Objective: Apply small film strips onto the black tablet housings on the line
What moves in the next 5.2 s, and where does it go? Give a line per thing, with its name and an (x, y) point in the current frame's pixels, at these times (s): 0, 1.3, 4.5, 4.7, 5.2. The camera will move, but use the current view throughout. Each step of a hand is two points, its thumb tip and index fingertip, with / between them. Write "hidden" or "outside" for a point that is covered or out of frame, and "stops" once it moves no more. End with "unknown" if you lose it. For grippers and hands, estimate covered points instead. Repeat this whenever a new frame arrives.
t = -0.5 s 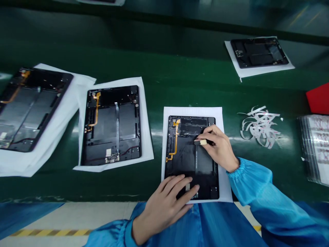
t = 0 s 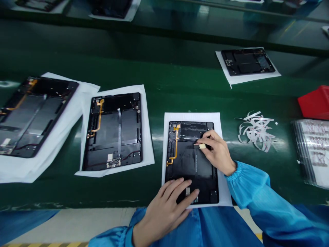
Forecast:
black tweezers with yellow tape: (203, 146) (211, 142) (233, 128) (241, 124) (239, 130)
gray ribbon cable: (196, 162) (200, 149) stops
left hand: (192, 205)/(198, 191) (200, 196)/(199, 163) (202, 176)/(206, 176) (215, 123)/(219, 115) (208, 126)/(210, 129)
right hand: (201, 144)/(195, 144) (206, 136)/(207, 131) (225, 126)/(223, 132) (235, 121)/(226, 128) (221, 126)/(222, 126)

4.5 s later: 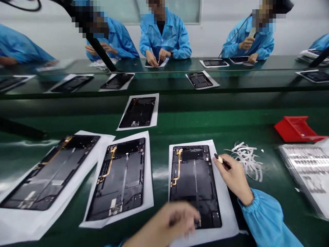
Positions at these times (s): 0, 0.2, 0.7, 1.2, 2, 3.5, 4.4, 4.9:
black tweezers with yellow tape: (221, 161) (226, 156) (226, 162) (227, 159) (227, 162) (220, 243) outside (229, 207)
white backing strip: hidden hidden hidden hidden hidden hidden (197, 215) (208, 208)
gray ribbon cable: hidden hidden hidden hidden hidden hidden (199, 228) (198, 216)
left hand: (197, 215)/(201, 215) (206, 157)/(208, 149) (202, 160)/(203, 162) (201, 161)/(203, 163) (201, 161)/(202, 163) (188, 222)/(192, 223) (198, 241)/outside unknown
right hand: (214, 159)/(214, 164) (220, 154)/(216, 161) (211, 159)/(212, 158) (211, 157)/(213, 158) (211, 161)/(212, 161) (212, 231)/(200, 212) outside/(198, 233) (221, 203)/(213, 198)

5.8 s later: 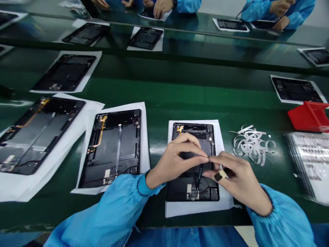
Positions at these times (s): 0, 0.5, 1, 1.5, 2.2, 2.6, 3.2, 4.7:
black tweezers with yellow tape: (222, 174) (208, 146) (200, 145) (200, 146) (200, 146) (199, 146) (205, 144) (201, 145)
gray ribbon cable: (200, 175) (199, 161) (198, 162) (198, 161) (198, 162) (198, 161) (198, 154) (198, 160)
left hand: (209, 159)/(208, 158) (196, 212)/(201, 189) (195, 209)/(201, 189) (195, 208)/(201, 189) (195, 207)/(202, 189) (193, 207)/(202, 189) (203, 197)/(196, 171) (199, 202)/(200, 183)
right hand: (210, 171)/(205, 165) (200, 147)/(200, 148) (203, 145)/(198, 145) (203, 145)/(198, 145) (204, 145)/(198, 145) (204, 145)/(197, 145) (204, 141)/(206, 135) (200, 141)/(197, 142)

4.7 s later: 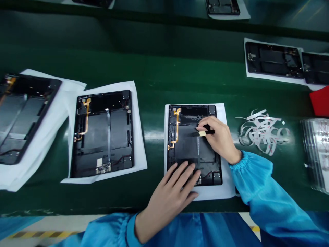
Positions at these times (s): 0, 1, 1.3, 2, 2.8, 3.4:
black tweezers with yellow tape: (203, 133) (204, 125) (203, 125) (203, 125) (204, 126) (201, 126)
left hand: (199, 191)/(201, 173) (197, 192)/(200, 173) (198, 192)/(200, 173) (202, 194)/(200, 171) (205, 199)/(203, 166) (208, 195)/(200, 157)
right hand: (202, 128)/(198, 130) (199, 124)/(198, 125) (197, 125)/(196, 125) (198, 125)/(196, 126) (203, 125)/(196, 125) (206, 126)/(195, 118)

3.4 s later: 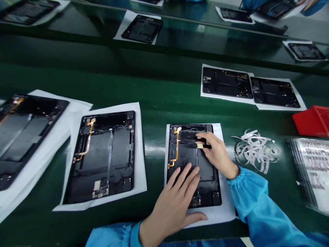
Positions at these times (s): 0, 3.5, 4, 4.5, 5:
black tweezers with yellow tape: (200, 145) (259, 152) (241, 157) (243, 155) (237, 155)
right hand: (204, 145)/(195, 137) (247, 148)/(232, 149) (222, 152)/(224, 154) (224, 150)/(228, 153) (220, 151)/(222, 153)

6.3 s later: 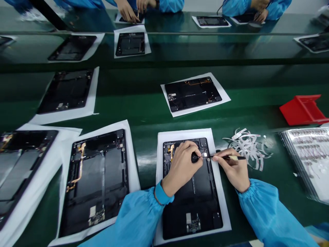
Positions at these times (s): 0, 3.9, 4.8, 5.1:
black tweezers with yellow tape: (233, 158) (265, 160) (200, 176) (199, 175)
gray ribbon cable: hidden outside (195, 194) (196, 193)
left hand: (198, 158)/(200, 158) outside (198, 246)/(203, 215) (197, 241)/(203, 215)
right hand: (215, 156)/(218, 158) (270, 161)/(257, 144) (196, 174)/(191, 176) (200, 172)/(191, 175)

